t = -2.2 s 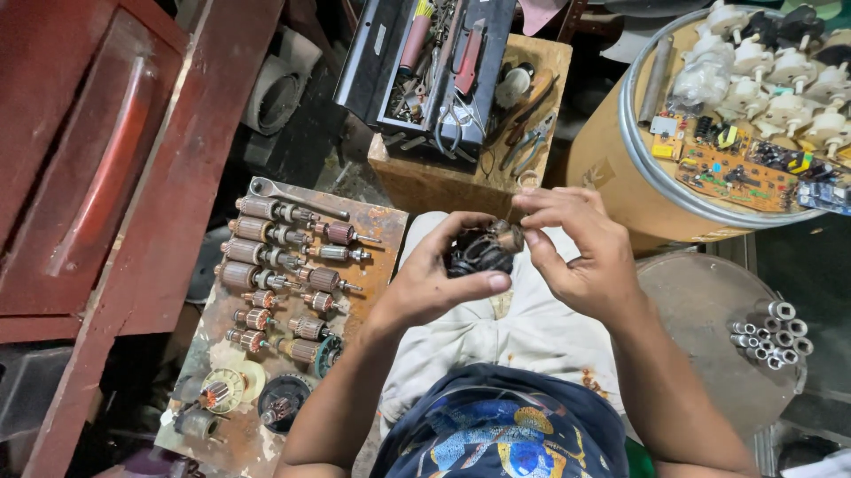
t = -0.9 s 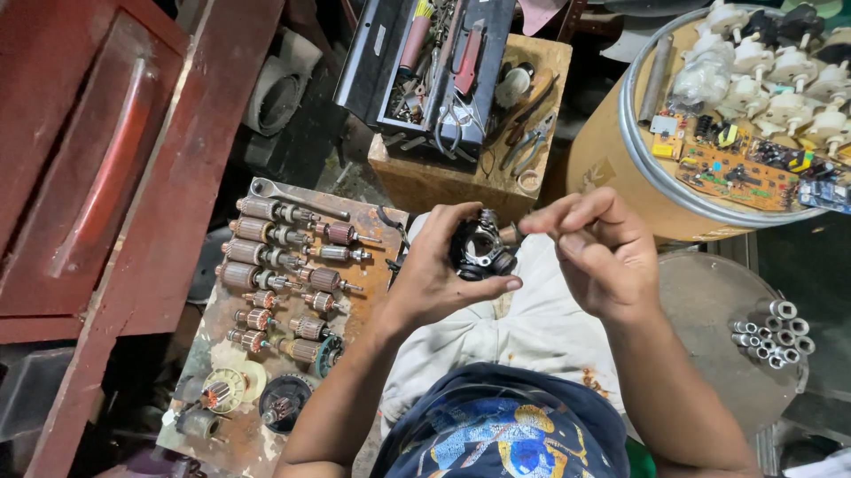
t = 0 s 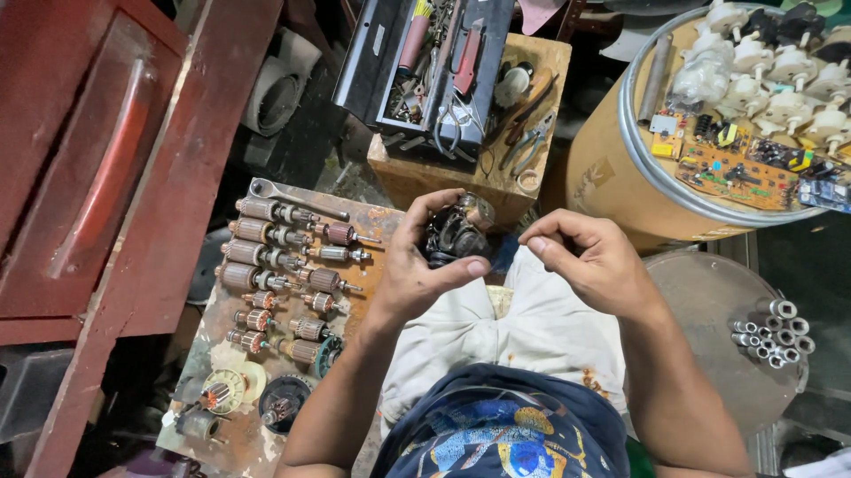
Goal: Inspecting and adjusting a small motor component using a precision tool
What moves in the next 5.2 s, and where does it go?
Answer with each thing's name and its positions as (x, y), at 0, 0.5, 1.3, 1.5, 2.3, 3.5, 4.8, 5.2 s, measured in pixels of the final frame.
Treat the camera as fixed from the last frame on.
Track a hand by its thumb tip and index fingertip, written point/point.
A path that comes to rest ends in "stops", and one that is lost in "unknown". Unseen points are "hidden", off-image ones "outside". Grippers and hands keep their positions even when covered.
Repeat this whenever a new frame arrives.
black motor stator with copper coils and cable: (456, 232) (470, 238) (462, 227) (477, 243) (484, 250) (484, 244) (473, 241) (470, 232)
left hand: (495, 276)/(466, 198) (504, 276)/(469, 197) (501, 258)/(467, 192) (502, 287)/(485, 213) (514, 299)/(489, 206) (520, 285)/(483, 202) (488, 275)/(480, 208) (507, 276)/(476, 207)
right hand: (535, 246)/(526, 246) (575, 231)/(562, 244) (556, 253)/(546, 254) (532, 231)/(528, 227) (560, 212)/(552, 204) (574, 235)/(575, 221) (533, 243)/(529, 222) (560, 248)/(555, 236)

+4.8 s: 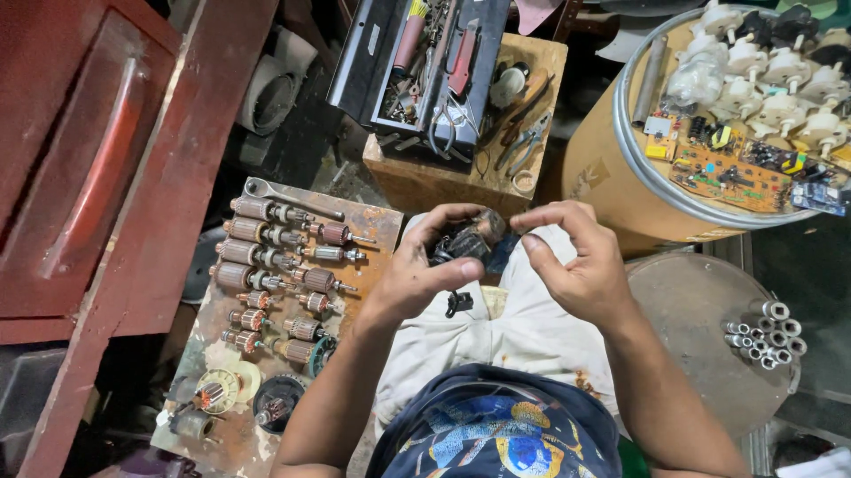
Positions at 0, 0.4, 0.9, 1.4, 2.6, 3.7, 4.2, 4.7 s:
black motor stator with copper coils and cable: (468, 239) (465, 231) (468, 233) (464, 233) (456, 226) (462, 231) (471, 249) (460, 236)
left hand: (483, 273)/(475, 207) (502, 274)/(471, 207) (501, 271)/(465, 199) (503, 275)/(471, 202) (492, 266)/(459, 193) (489, 272)/(468, 202) (501, 305)/(483, 215) (501, 278)/(465, 200)
right hand: (527, 241)/(523, 221) (553, 247)/(549, 234) (552, 247)/(546, 231) (538, 254)/(530, 249) (542, 229)/(542, 213) (510, 241)/(505, 206) (520, 227)/(510, 220) (540, 252)/(535, 259)

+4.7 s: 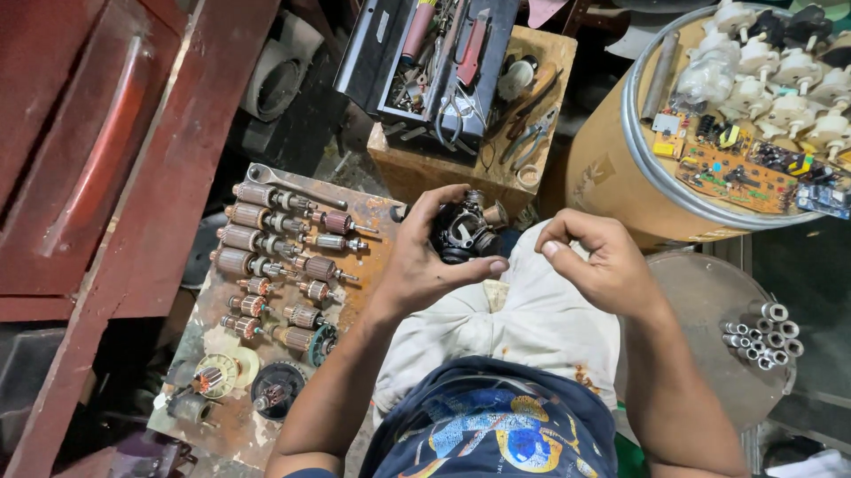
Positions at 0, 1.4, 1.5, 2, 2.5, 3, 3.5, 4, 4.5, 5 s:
black motor stator with copper coils and cable: (465, 228) (474, 240) (465, 231) (465, 240) (466, 239) (459, 236) (464, 241) (468, 236) (477, 241) (482, 243)
left hand: (506, 272)/(471, 193) (503, 277)/(473, 194) (501, 269)/(463, 186) (498, 280)/(463, 196) (506, 283)/(468, 193) (505, 294)/(473, 197) (502, 284)/(467, 193) (492, 268)/(459, 186) stops
right hand: (545, 246)/(540, 254) (537, 240)/(537, 245) (538, 259)/(539, 266) (577, 241)/(572, 237) (516, 260)/(508, 212) (519, 238)/(515, 235) (532, 252)/(527, 249) (549, 240)/(542, 242) (538, 256)/(533, 210) (514, 221)/(506, 226)

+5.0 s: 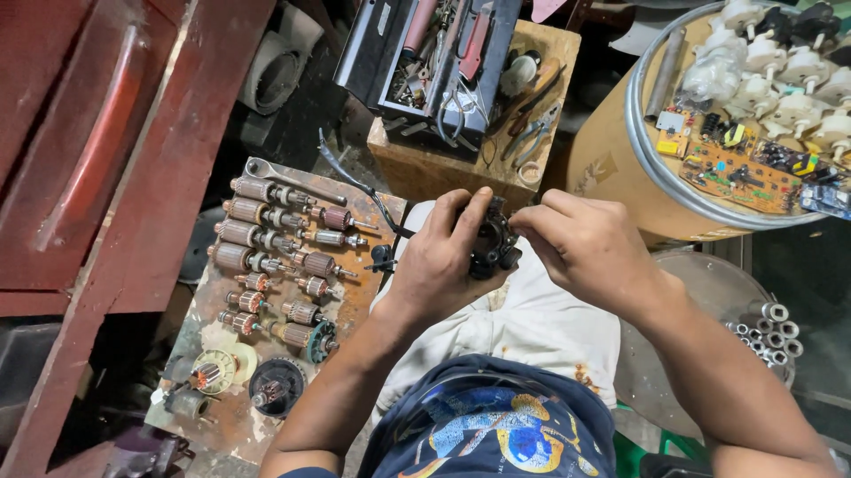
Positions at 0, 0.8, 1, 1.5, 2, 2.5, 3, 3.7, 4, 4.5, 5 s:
black motor stator with copper coils and cable: (489, 240) (491, 252) (470, 225) (489, 251) (468, 228) (472, 230) (479, 245) (466, 231) (488, 245) (491, 262) (467, 230)
left hand: (502, 260)/(490, 189) (512, 298)/(500, 201) (507, 266)/(467, 181) (515, 305)/(494, 209) (515, 275)/(474, 190) (521, 279)/(487, 194) (510, 303)/(491, 208) (484, 267)/(477, 196) (519, 293)/(490, 205) (517, 322)/(505, 219) (501, 285)/(475, 194)
right hand: (523, 218)/(514, 224) (579, 198)/(566, 203) (583, 260)/(575, 267) (583, 199)/(579, 196) (553, 221)/(572, 216) (526, 244)/(531, 202) (530, 216)/(528, 208) (530, 246)/(530, 246) (566, 215)/(561, 215) (562, 223)/(560, 217) (529, 241)/(533, 213)

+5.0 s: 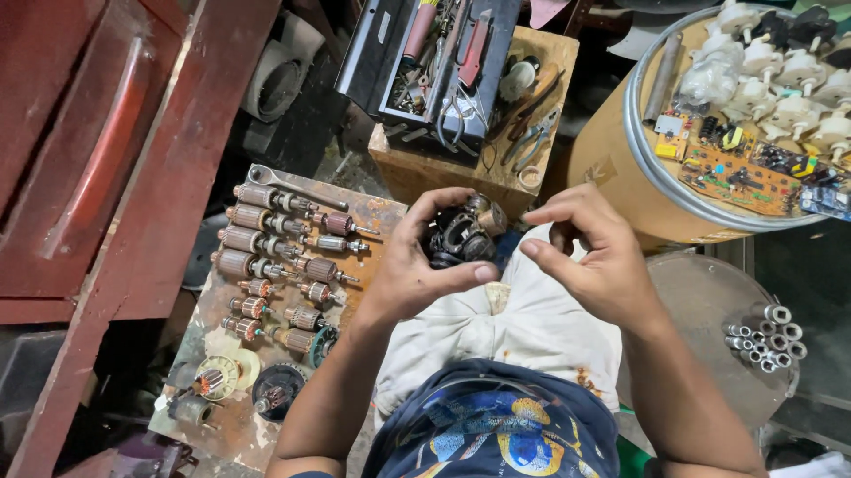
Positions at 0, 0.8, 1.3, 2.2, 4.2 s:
black motor stator with copper coils and cable: (464, 232) (469, 248) (449, 216) (469, 230) (529, 218)
left hand: (499, 286)/(472, 197) (488, 311)/(480, 210) (484, 254)/(451, 182) (497, 267)/(457, 182) (460, 262)/(472, 204)
right hand: (526, 243)/(530, 215) (540, 216)/(530, 218) (546, 258)/(544, 268) (596, 184)/(605, 189) (555, 201)/(548, 198)

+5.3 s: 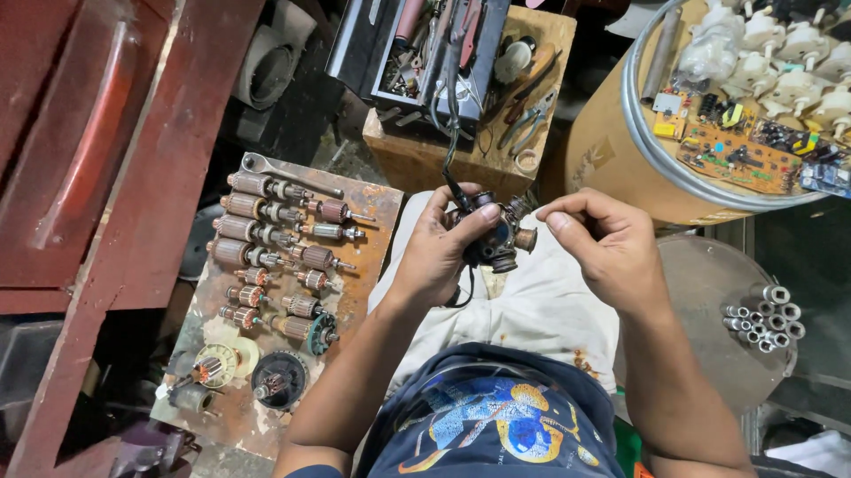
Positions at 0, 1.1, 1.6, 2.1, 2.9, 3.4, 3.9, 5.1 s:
black motor stator with copper coils and cable: (491, 230) (461, 212) (465, 213) (472, 212) (443, 199) (475, 231) (454, 219) (476, 221)
left hand: (489, 207)/(476, 190) (467, 189)/(445, 178) (461, 196)/(435, 183) (469, 195)/(438, 187) (436, 172)/(421, 175) (472, 207)/(457, 195) (451, 192)/(443, 185) (477, 208)/(441, 194)
right hand: (550, 222)/(541, 219) (577, 247)/(572, 252) (541, 255)/(543, 212) (527, 225)/(527, 233) (559, 273)/(559, 277) (531, 232)/(521, 233) (532, 242)/(525, 244) (513, 244)/(507, 232)

